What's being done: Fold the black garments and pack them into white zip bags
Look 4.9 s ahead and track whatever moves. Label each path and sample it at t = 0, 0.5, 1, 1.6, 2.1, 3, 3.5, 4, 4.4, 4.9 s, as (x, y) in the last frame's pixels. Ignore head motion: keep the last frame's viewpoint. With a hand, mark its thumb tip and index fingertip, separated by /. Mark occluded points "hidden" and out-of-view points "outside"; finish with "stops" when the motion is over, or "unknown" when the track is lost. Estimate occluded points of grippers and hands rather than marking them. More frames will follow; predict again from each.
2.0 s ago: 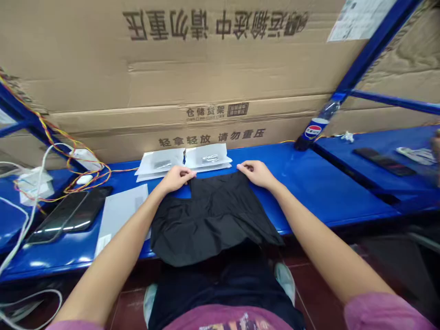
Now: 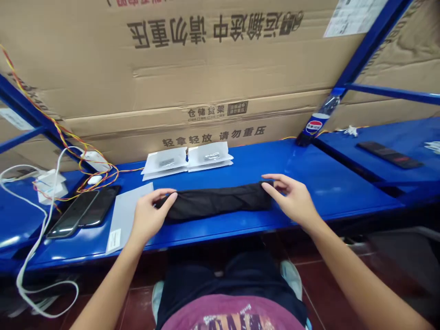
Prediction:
black garment: (214, 201) (218, 199) (214, 201) (233, 201) (208, 205) (283, 199) (217, 238) (205, 223) (198, 214) hidden
white frosted zip bag: (128, 215) (128, 215) (128, 215) (128, 215) (120, 220) (202, 204) (206, 200) (202, 193) (204, 194) (189, 197)
left hand: (175, 195)/(176, 195) (212, 211)/(218, 204) (208, 214)/(216, 210) (197, 219)/(202, 215) (161, 201)/(154, 195) (195, 219)/(212, 198) (198, 231)/(224, 198) (190, 211)/(209, 193) (181, 219)/(193, 212) (178, 222)/(187, 217)
right hand: (263, 184)/(261, 180) (248, 183)/(253, 185) (224, 188)/(232, 177) (255, 187)/(264, 194) (201, 210)/(208, 200) (264, 209)/(271, 189) (218, 224)/(206, 216) unknown

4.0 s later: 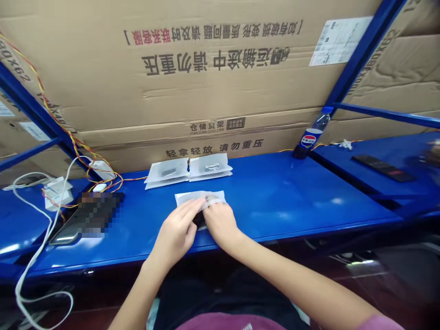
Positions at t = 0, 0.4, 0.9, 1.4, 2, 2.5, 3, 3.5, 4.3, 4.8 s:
black garment: (205, 232) (198, 223) hidden hidden hidden hidden hidden hidden hidden hidden
white frosted zip bag: (201, 202) (204, 203) (190, 206) (198, 206) (198, 212) (245, 154) (248, 164) stops
white frosted zip bag: (210, 166) (210, 166) (210, 166) (210, 166) (210, 166) (210, 166) (210, 166) (226, 229) (191, 229) (200, 247)
left hand: (190, 219)/(208, 202) (181, 227)/(193, 221) (178, 229)/(187, 225) (183, 231)/(190, 229) (176, 234)/(182, 236) (184, 226)/(187, 220) (186, 225)/(189, 222) (171, 222)/(174, 217) (187, 186)/(184, 199) (203, 198)/(205, 209)

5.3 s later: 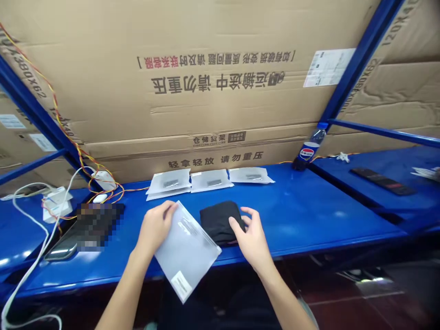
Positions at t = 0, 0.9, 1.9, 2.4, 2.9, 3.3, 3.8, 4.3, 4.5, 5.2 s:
white frosted zip bag: (186, 250) (142, 240) stops
black garment: (221, 222) (246, 220) (228, 219) (233, 234) (236, 246) (230, 235) (230, 233) (234, 232) (232, 231) (226, 219)
left hand: (176, 205)/(177, 211) (226, 230)/(227, 218) (195, 212)/(196, 211) (200, 265)/(207, 269) (216, 222)/(217, 224) (216, 194)/(211, 196) (216, 196)/(211, 195) (214, 227)/(215, 227) (213, 255)/(214, 241) (194, 207)/(192, 207)
right hand: (231, 217)/(237, 209) (267, 217)/(276, 199) (260, 203)/(262, 203) (296, 246)/(288, 240) (268, 217)/(262, 216) (249, 186)/(250, 190) (249, 189)/(250, 190) (272, 223)/(268, 223) (280, 256)/(270, 234) (261, 201)/(261, 201)

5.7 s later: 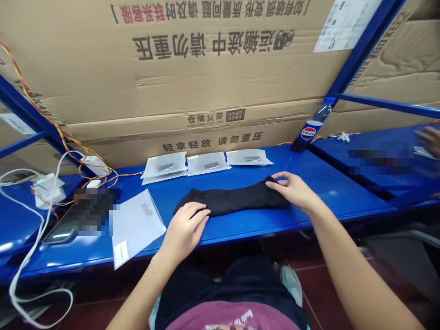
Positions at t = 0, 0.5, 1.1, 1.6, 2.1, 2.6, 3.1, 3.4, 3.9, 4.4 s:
white frosted zip bag: (136, 226) (136, 226) (136, 226) (136, 226) (146, 221) (203, 204) (201, 201) (187, 200) (191, 205) (201, 207)
black garment: (230, 199) (218, 202) (223, 197) (209, 198) (221, 237) (269, 205) (205, 238) (198, 225) (205, 219) (214, 210)
left hand: (206, 216)/(211, 212) (208, 219)/(216, 217) (207, 222)/(213, 221) (185, 211)/(189, 207) (162, 215)/(169, 205) (198, 222)/(216, 203) (186, 231)/(210, 196) (186, 227)/(214, 194) (179, 228)/(186, 216) (180, 230)/(186, 232)
right hand: (264, 182)/(269, 181) (237, 189)/(236, 190) (234, 190)/(237, 192) (205, 208)/(206, 185) (230, 237)/(212, 222) (251, 212)/(252, 195) (209, 230)/(198, 226) (198, 209)/(189, 202) (197, 214)/(184, 205) (192, 239)/(183, 238)

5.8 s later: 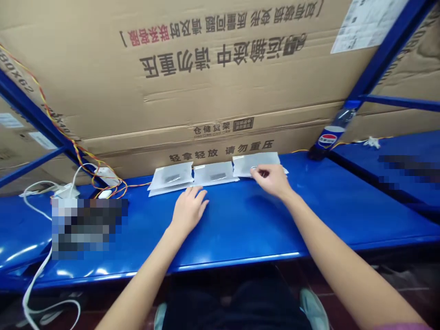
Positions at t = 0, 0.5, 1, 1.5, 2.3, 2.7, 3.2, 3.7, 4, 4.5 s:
white frosted zip bag: (214, 174) (219, 169) (225, 209) (225, 230) (211, 223) (197, 235) (188, 244) (186, 247) (190, 247) (177, 241)
black garment: hidden hidden hidden hidden hidden hidden hidden hidden (205, 222) (221, 220)
left hand: (205, 200)/(206, 196) (215, 181)/(217, 182) (251, 205)/(246, 209) (229, 188)/(226, 198) (213, 184)/(209, 193) (200, 190)/(197, 201) (186, 198)/(187, 208) (194, 202)/(193, 213) (189, 200)/(189, 209) (180, 199)/(178, 203)
right hand: (248, 171)/(250, 179) (239, 181)/(240, 188) (237, 184)/(248, 195) (227, 192)/(232, 200) (226, 230)/(236, 242) (215, 226)/(214, 229) (196, 223)/(194, 225) (184, 231)/(186, 235) (195, 226)/(199, 225) (219, 225)/(233, 206)

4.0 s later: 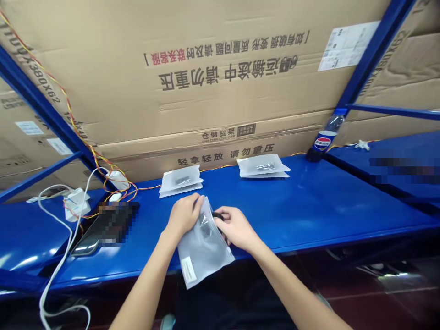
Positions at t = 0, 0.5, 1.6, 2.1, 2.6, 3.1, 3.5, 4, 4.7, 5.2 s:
white frosted zip bag: (203, 245) (190, 239) (163, 228) stops
black garment: (219, 217) (234, 215) (243, 218) (243, 213) (255, 232) (243, 230) (241, 228) (242, 225) (246, 229) (241, 215)
left hand: (202, 198)/(201, 207) (194, 198)/(191, 202) (220, 223)/(225, 210) (208, 204)/(209, 207) (225, 223)/(226, 220) (227, 190)/(223, 191) (225, 189)/(221, 190) (226, 190)/(221, 190) (222, 260)/(228, 248) (204, 206)/(201, 201)
right hand: (210, 222)/(213, 221) (232, 220)/(243, 202) (273, 206)/(269, 202) (284, 191)/(286, 194) (297, 219)/(291, 212) (268, 180)/(266, 184) (261, 184)/(262, 183) (263, 181)/(264, 183) (308, 246)/(293, 226) (287, 199)/(284, 196)

